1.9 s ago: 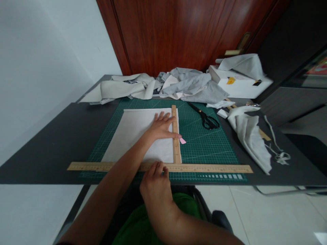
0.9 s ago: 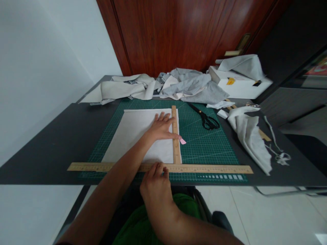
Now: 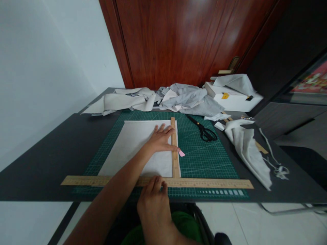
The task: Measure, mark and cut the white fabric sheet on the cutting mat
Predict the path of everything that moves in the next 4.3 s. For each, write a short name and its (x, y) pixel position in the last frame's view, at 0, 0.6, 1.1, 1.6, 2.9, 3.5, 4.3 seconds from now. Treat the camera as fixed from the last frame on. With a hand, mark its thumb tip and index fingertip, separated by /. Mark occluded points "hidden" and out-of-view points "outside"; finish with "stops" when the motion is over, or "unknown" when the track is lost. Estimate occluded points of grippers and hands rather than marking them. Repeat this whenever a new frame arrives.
right hand: (148, 192)/(149, 180) (148, 192)/(149, 180) (148, 192)/(149, 180) (148, 193)/(149, 180) (147, 192)/(150, 180) (148, 191)/(149, 181) (117, 233)/(120, 226)

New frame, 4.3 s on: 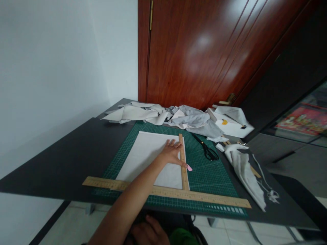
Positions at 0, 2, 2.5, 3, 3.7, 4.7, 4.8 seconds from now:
pink tailor's chalk: (189, 168) (184, 137) hidden hidden (186, 148) (189, 169) (189, 171)
right hand: (126, 242)/(128, 236) (181, 135)/(184, 133) unknown

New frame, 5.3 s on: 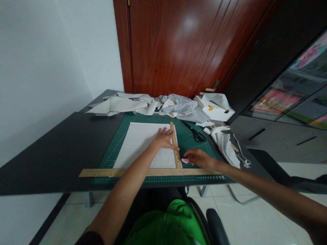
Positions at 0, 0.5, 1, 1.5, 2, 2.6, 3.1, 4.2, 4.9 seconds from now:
pink tailor's chalk: (185, 161) (184, 162) (184, 165) (183, 164) (182, 164) (180, 153) (179, 152) (179, 137) hidden
right hand: (183, 160)/(184, 162) (186, 162)/(183, 166) (184, 164)/(184, 169) (184, 165)/(183, 169) (183, 163)/(182, 167) (183, 155)/(180, 157) (180, 154)/(180, 156) (176, 136)/(177, 133) unknown

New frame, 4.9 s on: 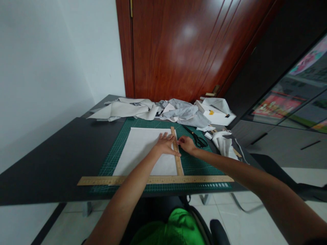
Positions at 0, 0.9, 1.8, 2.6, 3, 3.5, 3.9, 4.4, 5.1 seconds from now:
pink tailor's chalk: hidden (184, 166) (183, 160) (198, 155) hidden hidden hidden hidden hidden

